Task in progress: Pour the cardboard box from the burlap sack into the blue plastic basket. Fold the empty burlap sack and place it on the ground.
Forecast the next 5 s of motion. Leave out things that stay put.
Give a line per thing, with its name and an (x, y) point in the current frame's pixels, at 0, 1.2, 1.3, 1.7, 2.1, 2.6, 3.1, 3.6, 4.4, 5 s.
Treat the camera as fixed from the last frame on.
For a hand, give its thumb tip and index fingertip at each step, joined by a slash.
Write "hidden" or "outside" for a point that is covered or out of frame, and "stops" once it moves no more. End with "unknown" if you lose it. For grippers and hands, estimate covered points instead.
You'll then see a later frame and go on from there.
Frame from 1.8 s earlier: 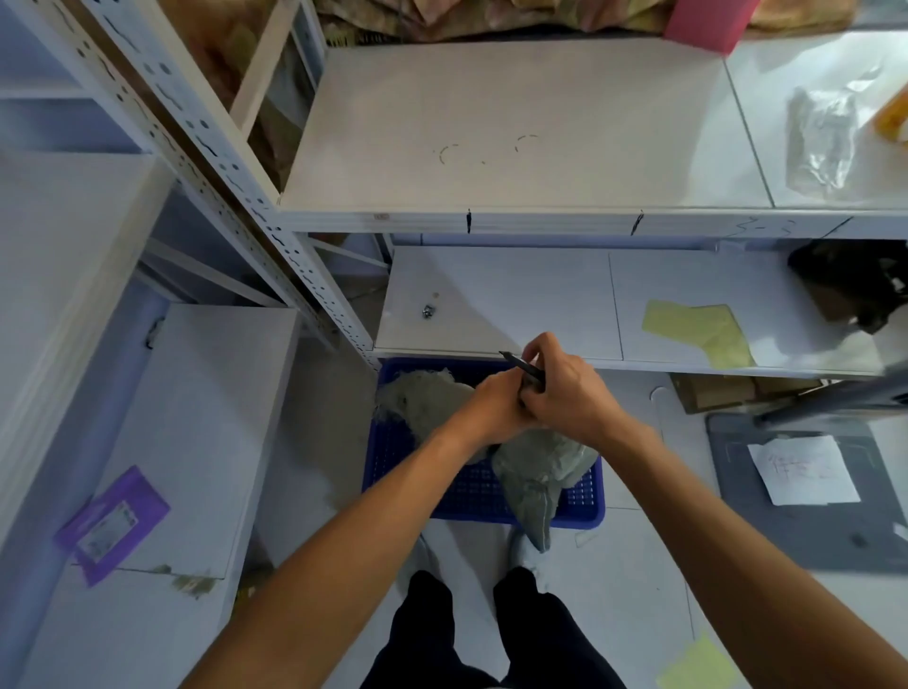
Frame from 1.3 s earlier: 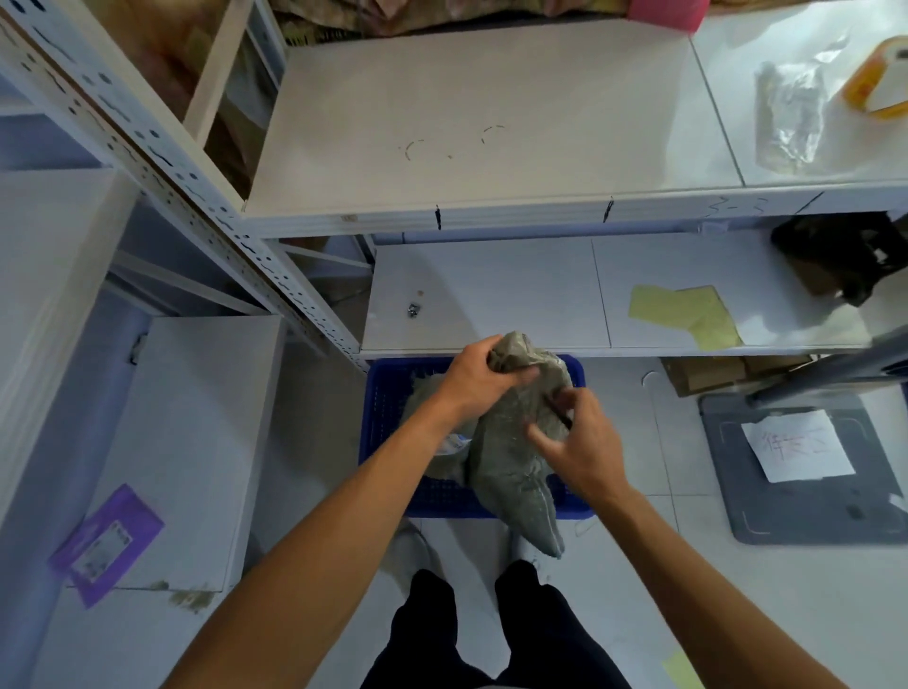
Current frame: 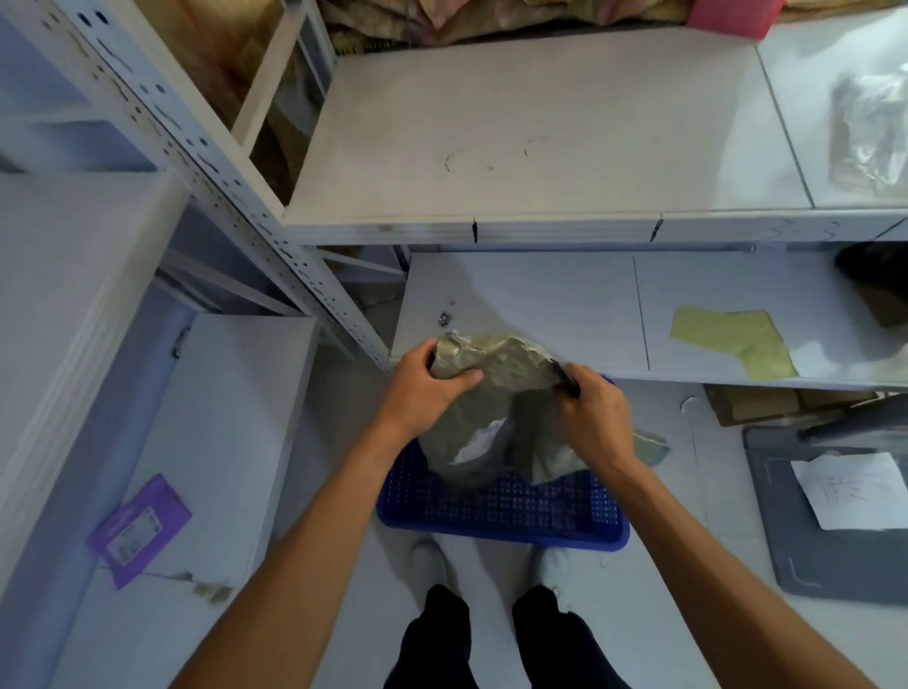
gray-green burlap sack: (497, 409) (505, 407) (504, 405) (504, 416) (503, 425) (517, 430) (452, 429) (430, 474) (460, 552) (471, 566)
black pen-shaped cutter: (566, 379) (589, 370) (585, 369) (579, 371) (594, 358) (629, 372) (606, 382) (627, 438) (676, 437) (686, 418)
left hand: (478, 374)/(463, 352) (456, 354)/(455, 331) (448, 352)/(450, 328) (444, 344)/(442, 320) (435, 348)/(429, 319) (471, 312)/(459, 274) (336, 314)/(334, 252) (204, 342)/(215, 308) (376, 445)/(378, 434) (385, 374)/(400, 328)
right hand: (559, 386)/(549, 378) (573, 376)/(569, 382) (571, 374)/(568, 382) (568, 378)/(568, 393) (576, 374)/(582, 390) (604, 397)/(608, 398) (579, 398)/(610, 402) (646, 445)/(653, 427) (641, 409)/(621, 385) (567, 491)/(819, 254)

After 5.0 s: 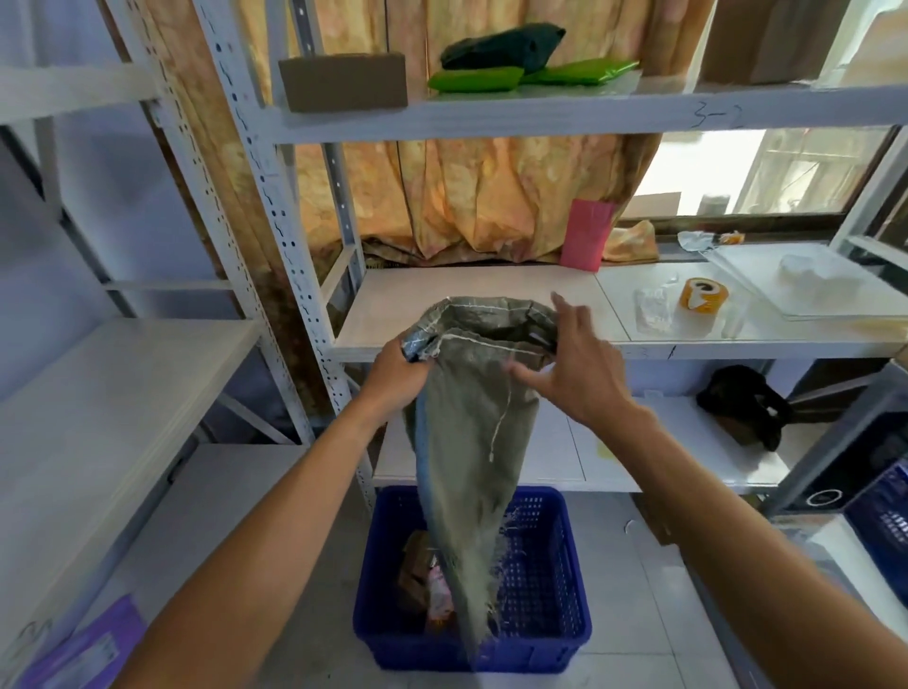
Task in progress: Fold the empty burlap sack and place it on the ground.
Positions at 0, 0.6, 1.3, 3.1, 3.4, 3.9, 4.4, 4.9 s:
gray-green burlap sack: (471, 433) (455, 467) (478, 421) (432, 472) (443, 481) (490, 469) (576, 499) (679, 504)
black pen-shaped cutter: (547, 369) (542, 347) (544, 420) (491, 388) (520, 379) hidden hidden hidden
left hand: (438, 351)/(442, 339) (457, 384)/(462, 364) (434, 310)/(428, 330) (381, 412)/(405, 414) (440, 387)/(441, 398) (470, 430)/(474, 437) (570, 452)/(579, 458) (724, 464)/(699, 478)
right hand: (503, 363)/(554, 299) (521, 348)/(532, 352) (490, 372)/(498, 342) (467, 411)/(476, 383) (486, 383)/(519, 399) (489, 451)/(536, 418) (612, 466)/(649, 466) (731, 473)/(730, 478)

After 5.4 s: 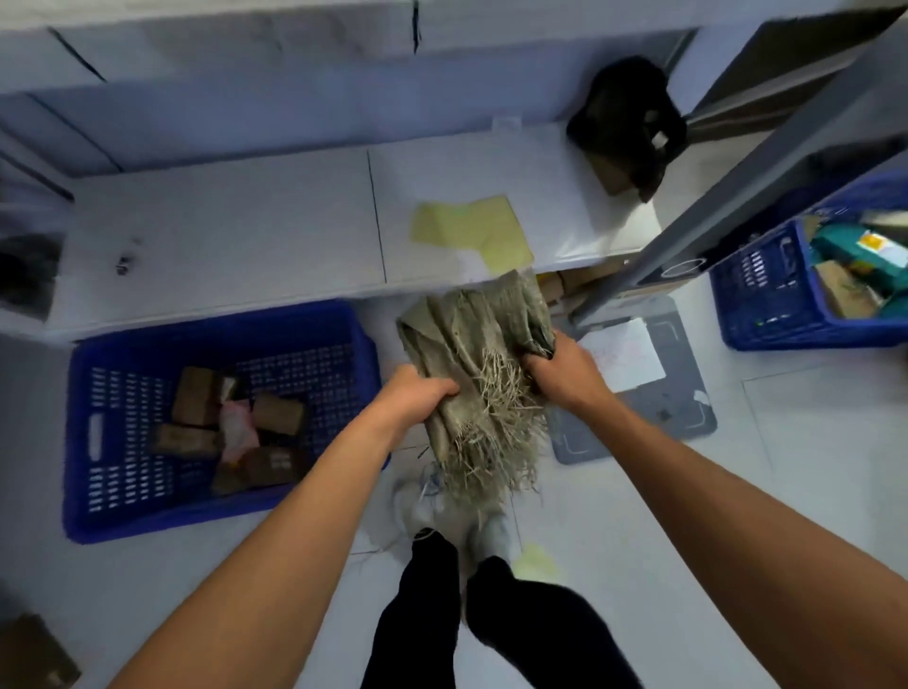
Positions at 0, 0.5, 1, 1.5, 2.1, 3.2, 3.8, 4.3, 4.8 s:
gray-green burlap sack: (480, 381) (492, 318) (457, 370) (456, 388) (452, 382) stops
black pen-shaped cutter: hidden hidden hidden (496, 385) (516, 400) (289, 502) outside (43, 337) (201, 286)
left hand: (460, 384)/(454, 377) (480, 345)/(481, 341) (447, 378)/(450, 379) (439, 399)/(435, 400) (435, 396)/(432, 388) (52, 628)/(82, 641) outside (26, 345)/(36, 339) (181, 285)/(186, 282)
right hand: (526, 355)/(528, 342) (515, 330)/(524, 306) (476, 367)/(480, 365) (481, 390)/(499, 390) (517, 399)/(527, 411) (318, 531)/(319, 552) outside (45, 336)/(49, 338) (198, 287)/(205, 279)

